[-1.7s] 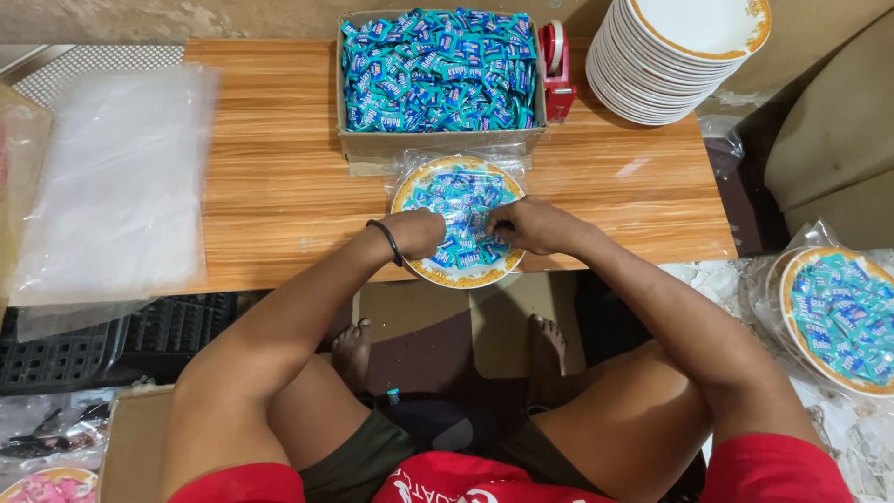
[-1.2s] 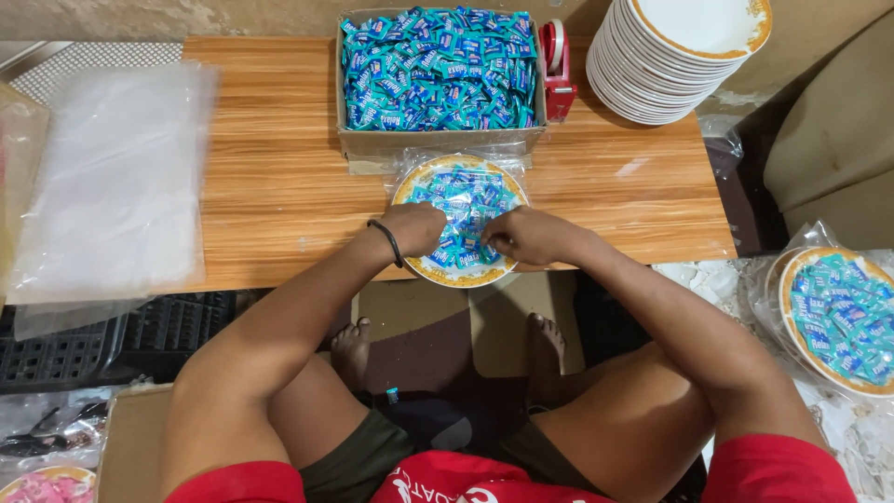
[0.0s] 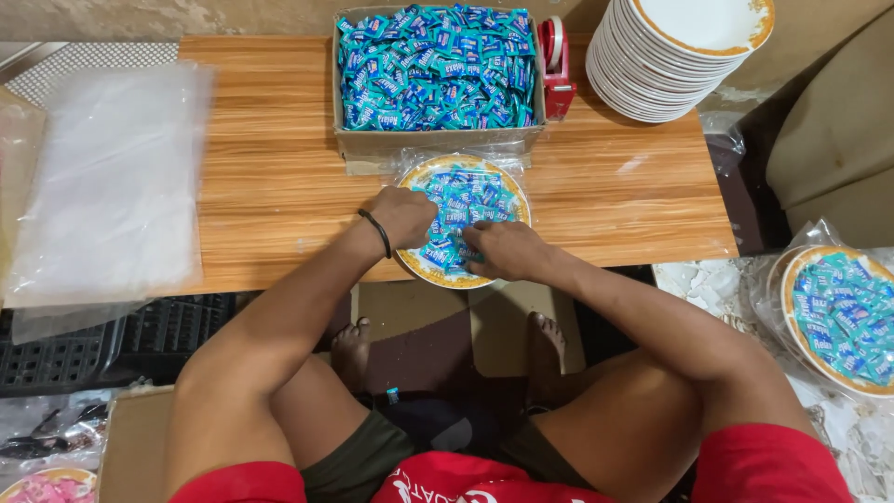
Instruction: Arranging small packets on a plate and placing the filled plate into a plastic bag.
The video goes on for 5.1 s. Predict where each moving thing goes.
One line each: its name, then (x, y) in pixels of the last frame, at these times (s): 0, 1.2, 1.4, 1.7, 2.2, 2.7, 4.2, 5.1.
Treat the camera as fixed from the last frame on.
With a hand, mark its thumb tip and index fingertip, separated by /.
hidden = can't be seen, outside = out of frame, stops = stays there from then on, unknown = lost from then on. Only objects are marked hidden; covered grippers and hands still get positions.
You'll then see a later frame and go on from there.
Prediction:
teal and blue candy packets: hidden hidden hidden hidden hidden (395, 115) (375, 104) (464, 235)
teal and blue candy packets: hidden hidden hidden hidden hidden (484, 119) (495, 97) (487, 238)
left hand: (419, 231)/(417, 221) (420, 227)/(416, 224) (426, 200)/(416, 197) (390, 138)/(382, 102) (415, 145)/(405, 111) (392, 129)/(401, 119) (381, 116)/(383, 90) (444, 248)/(455, 247)
right hand: (474, 263)/(478, 249) (453, 274)/(454, 252) (457, 223)/(451, 214) (497, 136)/(487, 100) (479, 139)/(473, 111) (484, 135)/(478, 121) (491, 96)/(490, 99) (489, 253)/(489, 250)

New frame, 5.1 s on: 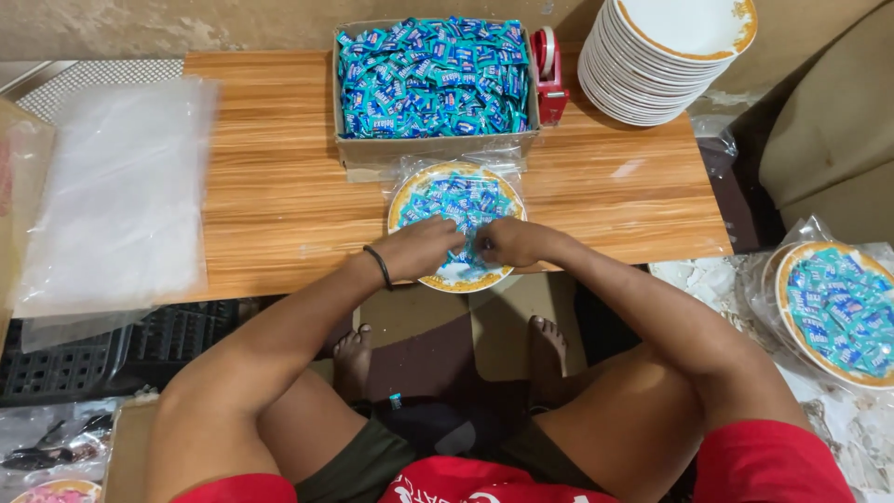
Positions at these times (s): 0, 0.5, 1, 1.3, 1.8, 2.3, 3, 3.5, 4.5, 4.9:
teal and blue candy packets: (482, 243) (479, 248) (472, 259) hidden hidden hidden hidden hidden hidden hidden
teal and blue candy packets: hidden hidden hidden hidden hidden hidden (380, 121) (380, 117) (364, 111) (424, 209)
teal and blue candy packets: hidden hidden hidden hidden hidden hidden (493, 119) (509, 100) (482, 114) (493, 204)
left hand: (439, 254)/(450, 252) (433, 272)/(442, 255) (431, 248)/(438, 242) (414, 184)/(411, 180) (388, 156)/(373, 108) (417, 150)/(399, 100) (384, 139)/(391, 129) (373, 128)/(384, 121) (367, 107)/(367, 92) (425, 225)/(433, 209)
right hand: (484, 258)/(484, 255) (494, 255)/(476, 249) (483, 273)/(478, 273) (484, 248)/(481, 244) (502, 148)/(506, 112) (477, 149)/(471, 103) (484, 137)/(482, 125) (508, 110)/(502, 101) (488, 124)/(478, 119) (496, 220)/(492, 218)

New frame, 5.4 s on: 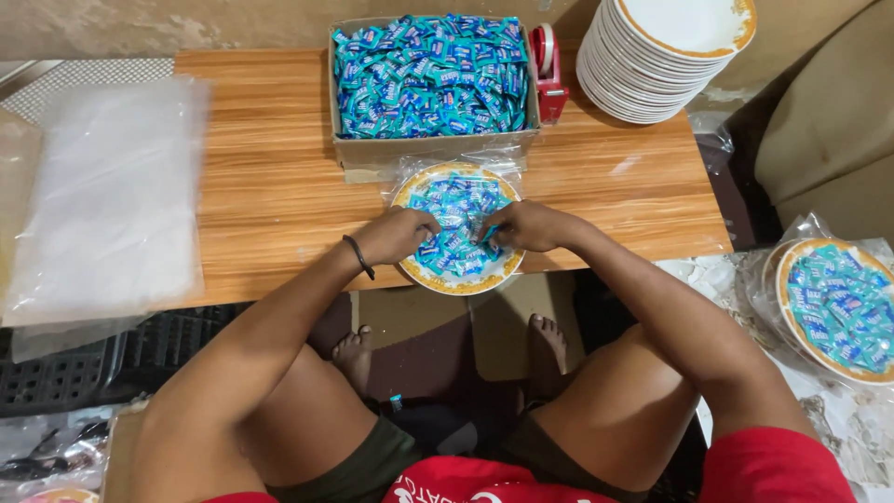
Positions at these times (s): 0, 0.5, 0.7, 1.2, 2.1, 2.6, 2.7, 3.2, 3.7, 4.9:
teal and blue candy packets: (427, 235) (434, 253) (434, 252) hidden hidden hidden hidden hidden hidden hidden
teal and blue candy packets: (486, 232) (473, 245) (473, 246) (476, 249) hidden hidden hidden hidden hidden hidden
teal and blue candy packets: hidden hidden hidden hidden hidden hidden hidden hidden (485, 111) (503, 100)
left hand: (426, 233)/(435, 235) (424, 265)/(431, 252) (420, 251)/(432, 246) (418, 245)/(430, 239) (433, 269)/(441, 249) (445, 255)/(449, 242) (438, 233)/(439, 229) (395, 157)/(376, 102) (396, 153)/(385, 112) (375, 112)/(382, 103)
right hand: (494, 244)/(484, 240) (487, 248)/(475, 247) (489, 249)/(473, 247) (494, 248)/(478, 249) (504, 264)/(478, 229) (495, 254)/(480, 234) (493, 233)/(484, 223) (501, 118)/(497, 102) (482, 120)/(478, 116) (498, 106)/(495, 101)

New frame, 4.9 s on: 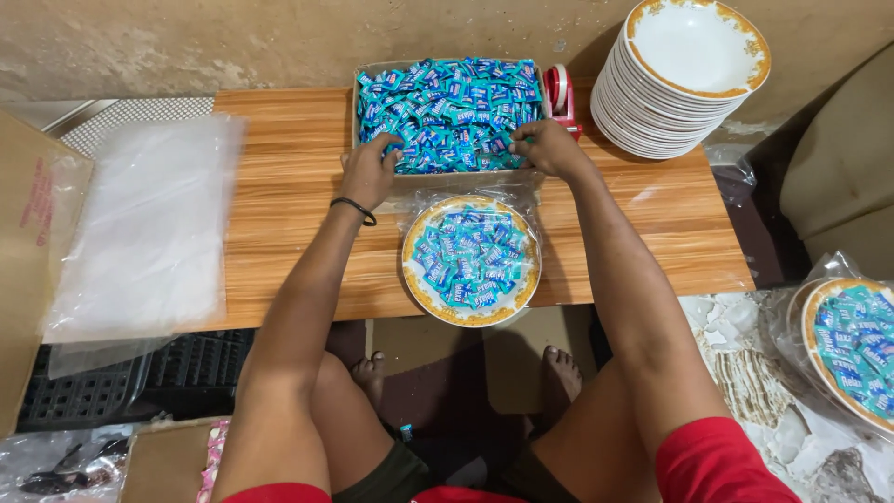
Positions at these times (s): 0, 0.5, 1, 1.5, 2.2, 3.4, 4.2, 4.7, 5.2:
teal and blue candy packets: (393, 148) (392, 139) (395, 153) (427, 222) (459, 275) hidden hidden hidden hidden
teal and blue candy packets: (520, 142) (521, 142) (502, 181) (506, 245) (484, 279) hidden hidden hidden hidden
left hand: (397, 154)/(403, 145) (394, 148)/(402, 136) (399, 160)/(402, 141) (431, 229)/(442, 224) (450, 295)/(451, 284) (439, 295)/(446, 279) (434, 280)/(440, 262) (435, 276)/(435, 263) (432, 273)/(437, 263)
right hand: (515, 148)/(512, 143) (513, 147)/(512, 146) (513, 182)/(509, 180) (508, 259)/(509, 257) (499, 299)/(498, 299) (507, 288)/(486, 281) (509, 308)/(492, 300) (503, 319)/(508, 311) (504, 309)/(511, 299)

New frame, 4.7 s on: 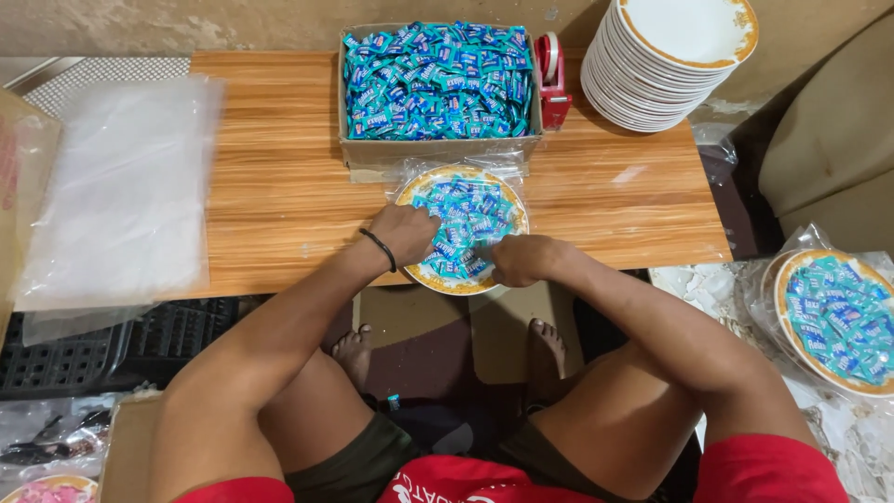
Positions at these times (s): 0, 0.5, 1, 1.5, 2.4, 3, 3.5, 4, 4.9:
teal and blue candy packets: hidden hidden hidden hidden (403, 97) (356, 102) (361, 104) (407, 212) (423, 245)
teal and blue candy packets: hidden hidden hidden hidden (494, 97) (508, 109) (490, 145) (490, 210) (489, 247)
left hand: (424, 238)/(425, 226) (422, 233)/(426, 225) (417, 159)/(412, 129) (381, 120)/(394, 92) (388, 110)/(405, 104) (358, 90)/(360, 86) (364, 97)/(373, 91) (413, 203)/(416, 198) (418, 256)/(430, 249)
right hand: (492, 278)/(496, 272) (493, 269)/(500, 260) (510, 132)/(505, 130) (484, 128)/(489, 106) (490, 108)/(487, 99) (506, 119)/(505, 111) (495, 155)/(490, 148) (499, 219)/(492, 215) (496, 255)/(498, 262)

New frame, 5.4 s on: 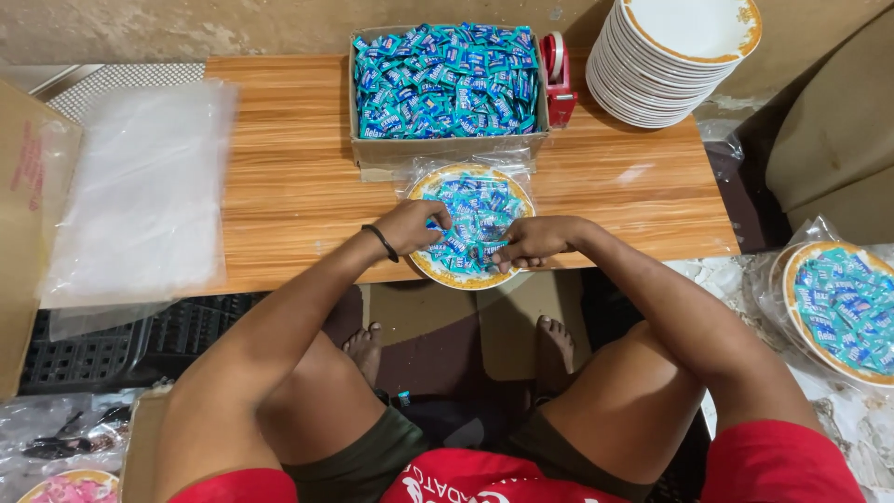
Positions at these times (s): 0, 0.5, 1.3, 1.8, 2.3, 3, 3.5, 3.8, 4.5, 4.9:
teal and blue candy packets: (436, 224) (447, 234) (451, 247) hidden hidden hidden hidden hidden hidden hidden
left hand: (438, 238)/(446, 230) (444, 240)/(450, 242) (441, 256)/(435, 246) (440, 231)/(434, 232) (453, 253)/(454, 243) (469, 275)/(455, 236) (460, 260)/(451, 220) (466, 265)/(451, 223) (467, 274)/(457, 242) (461, 268)/(453, 233)
right hand: (499, 261)/(509, 273) (494, 271)/(485, 267) (501, 265)/(479, 234) (494, 273)/(471, 240) (499, 273)/(479, 238) (480, 282)/(484, 245) (467, 260)/(472, 223) (469, 263)/(467, 228) (481, 271)/(478, 241) (485, 273)/(475, 236)

